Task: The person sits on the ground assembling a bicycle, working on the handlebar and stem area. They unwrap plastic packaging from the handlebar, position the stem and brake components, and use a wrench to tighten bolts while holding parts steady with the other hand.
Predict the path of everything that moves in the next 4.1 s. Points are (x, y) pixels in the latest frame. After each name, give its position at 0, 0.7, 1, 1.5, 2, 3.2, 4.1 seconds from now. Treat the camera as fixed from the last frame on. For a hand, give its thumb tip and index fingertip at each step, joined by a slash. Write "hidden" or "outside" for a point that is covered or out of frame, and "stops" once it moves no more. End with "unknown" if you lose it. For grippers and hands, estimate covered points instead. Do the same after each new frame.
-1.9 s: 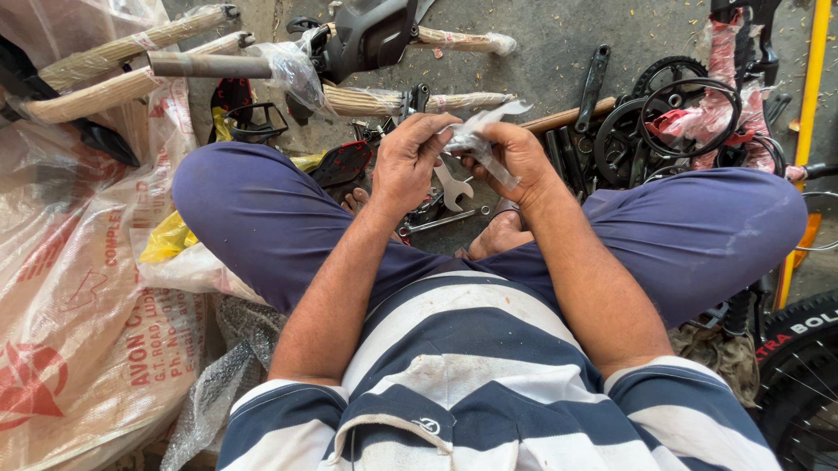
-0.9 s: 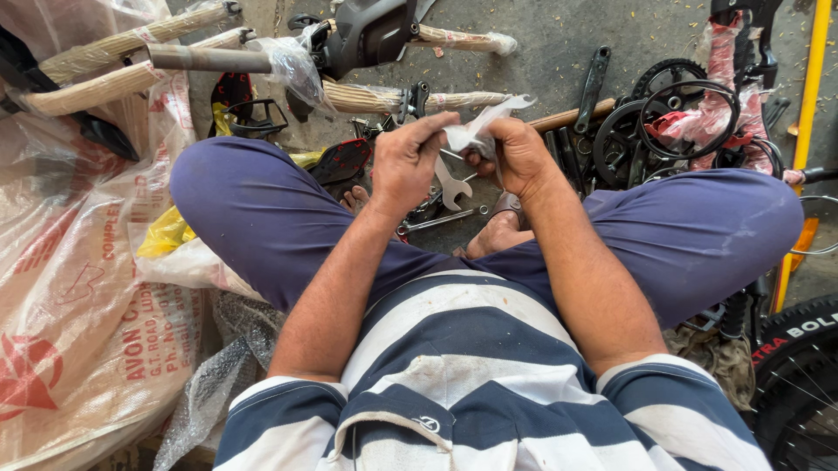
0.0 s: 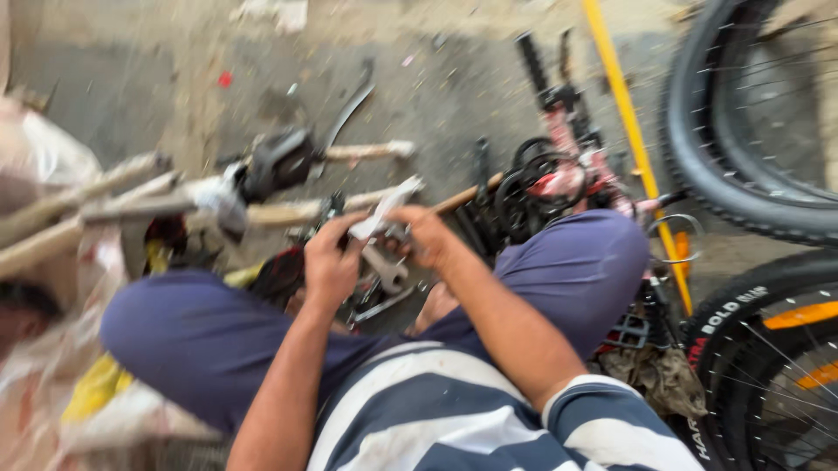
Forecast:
small clear plastic packet: (385, 212) (386, 213) (386, 215) (350, 206) (220, 296) (127, 470) hidden
filled white plastic bag: (138, 416) (138, 416) (138, 416) (138, 416) (138, 416) (138, 416) (144, 458)
handful of small bolts and washers: hidden (399, 239) (401, 241) (411, 233) (439, 196) (456, 163) hidden
left hand: (364, 237)/(363, 215) (372, 229)/(370, 224) (368, 230)/(367, 219) (335, 224)/(337, 217) (206, 294)/(199, 289) outside outside
right hand: (390, 211)/(379, 219) (398, 209)/(383, 225) (398, 211)/(382, 225) (403, 212)/(394, 222) (428, 169)/(425, 182) (436, 136)/(435, 141) (384, 180)/(392, 196)

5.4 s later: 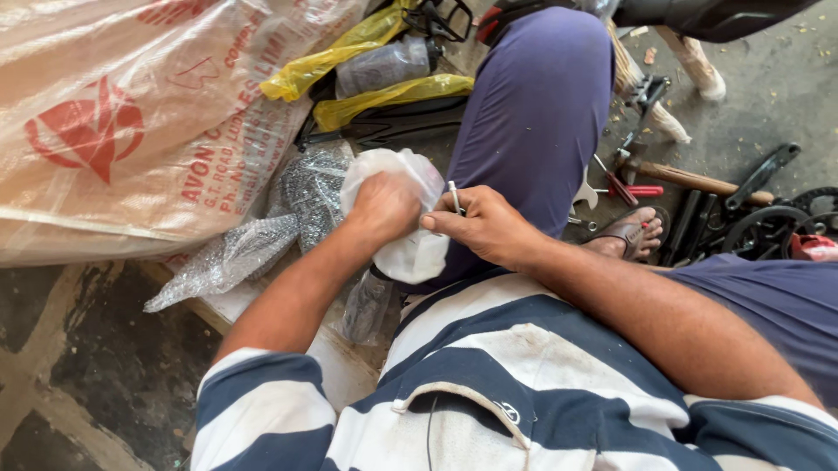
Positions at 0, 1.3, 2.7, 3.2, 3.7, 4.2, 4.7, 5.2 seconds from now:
filled white plastic bag: (397, 216) (385, 211) (301, 229) (303, 240) stops
handful of small bolts and washers: hidden hidden (731, 126) (706, 181) (712, 187) (713, 190) (713, 190) (701, 181)
small bent metal bracket: (454, 198) (452, 199) (715, 136) (715, 165) (720, 175) (731, 178) (731, 178) (691, 150)
left hand: (409, 205)/(410, 201) (401, 208)/(397, 204) (197, 173)/(176, 165) (734, 194)/(752, 157) (690, 196)/(699, 178) (690, 200)/(697, 181) (703, 193)/(705, 175) (676, 152)/(692, 147)
right hand: (427, 220)/(431, 230) (426, 223)/(434, 228) (778, 95)/(739, 107) (768, 165)/(712, 148) (774, 167)/(708, 144) (797, 182)/(703, 146) (801, 183)/(703, 145) (793, 181)/(697, 147)

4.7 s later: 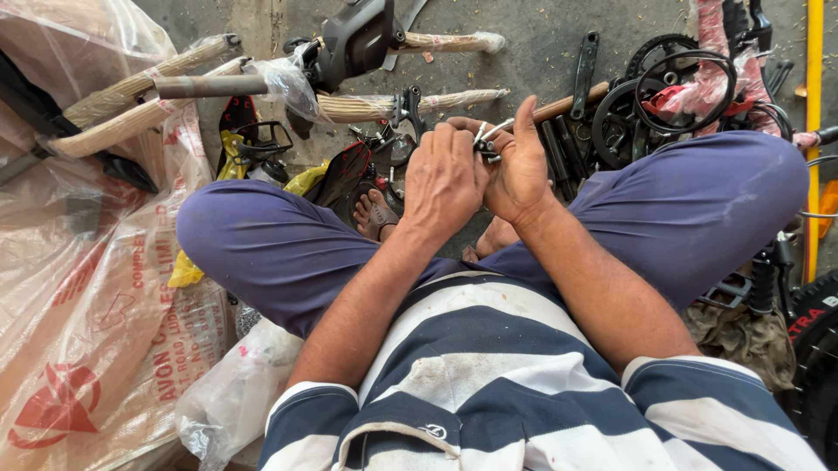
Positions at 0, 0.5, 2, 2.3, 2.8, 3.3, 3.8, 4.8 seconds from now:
handful of small bolts and washers: (487, 148) (480, 145) hidden hidden hidden hidden (405, 165) (403, 166)
small bent metal bracket: (490, 132) (443, 135) (402, 153) (251, 264) (350, 417) hidden hidden hidden
left hand: (480, 156)/(469, 144) (434, 144)/(442, 133) (402, 171)/(416, 153) (250, 287)/(276, 287) (345, 403)/(350, 411) (348, 396)/(348, 398) (271, 293)/(277, 283) (384, 124)/(424, 99)
right hand: (540, 100)/(452, 123) (542, 98)/(455, 125) (529, 73)/(532, 67) (525, 49)/(528, 45) (532, 70)/(545, 53) (528, 89)/(528, 77) (445, 90)/(400, 146) (401, 161)/(384, 145)

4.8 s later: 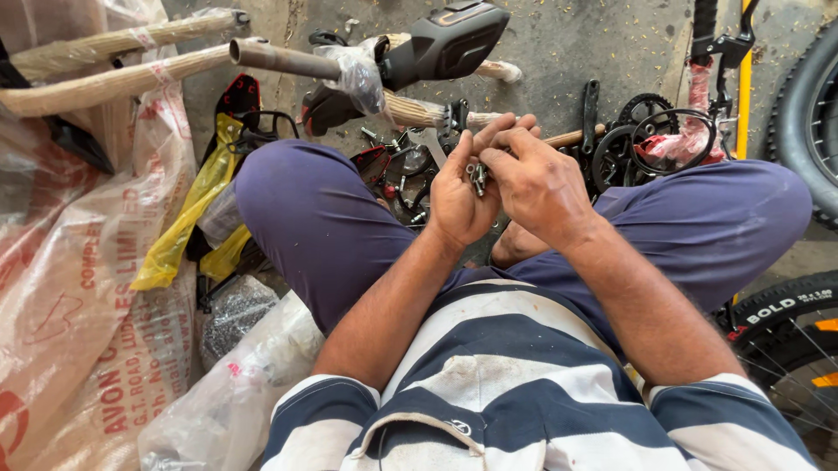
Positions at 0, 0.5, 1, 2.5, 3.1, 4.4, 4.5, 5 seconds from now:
left hand: (464, 132)/(512, 114) (496, 148)/(509, 150) (506, 159)/(512, 160) (472, 143)/(494, 153) (478, 138)/(498, 152) (411, 130)/(411, 122) stops
right hand: (495, 169)/(483, 152) (524, 148)/(538, 140) (529, 171)/(534, 156) (744, 111)/(747, 101) (766, 62)/(751, 45) (469, 97)/(472, 97) (466, 93)/(478, 101) (465, 95)/(484, 109)

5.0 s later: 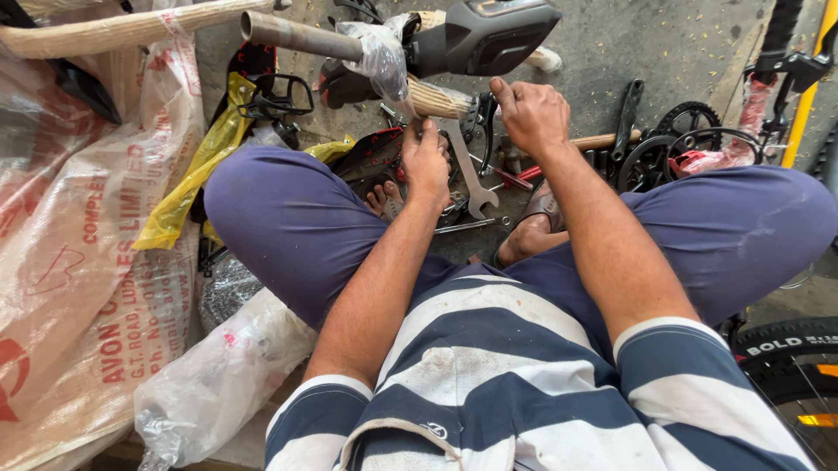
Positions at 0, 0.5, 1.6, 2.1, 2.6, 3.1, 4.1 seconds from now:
left hand: (429, 120)/(433, 115) (425, 122)/(428, 120) (448, 115)/(502, 114) (442, 116)/(518, 124) (487, 143)/(496, 142) (494, 141)/(501, 138) (503, 159)/(509, 155)
right hand: (494, 87)/(513, 104) (492, 82)/(511, 108) (489, 174)/(481, 161) (477, 166)/(472, 152) (510, 148)/(511, 139) (517, 151)/(520, 140) (510, 170)/(516, 158)

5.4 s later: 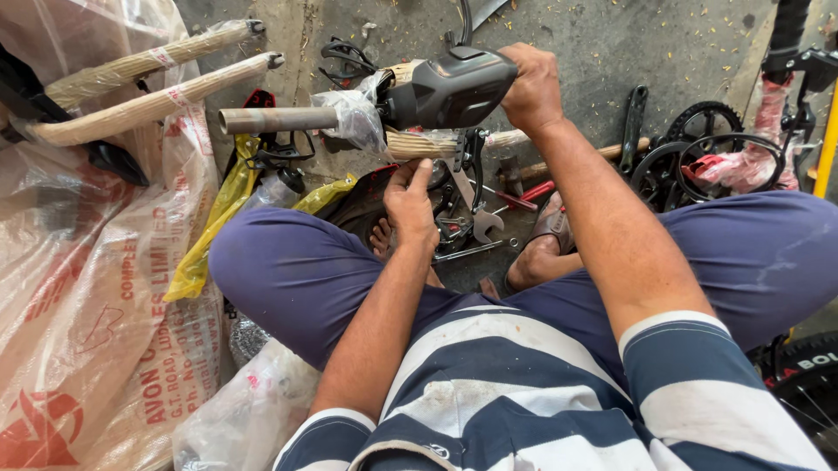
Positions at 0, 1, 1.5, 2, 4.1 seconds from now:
left hand: (424, 162)/(425, 164) (436, 161)/(413, 145) (436, 167)/(414, 147) (471, 185)/(470, 188) (451, 232)/(447, 239)
right hand: (485, 68)/(488, 64) (483, 67)/(489, 73) (476, 80)/(483, 69) (468, 87)/(482, 84) (510, 73)/(522, 63)

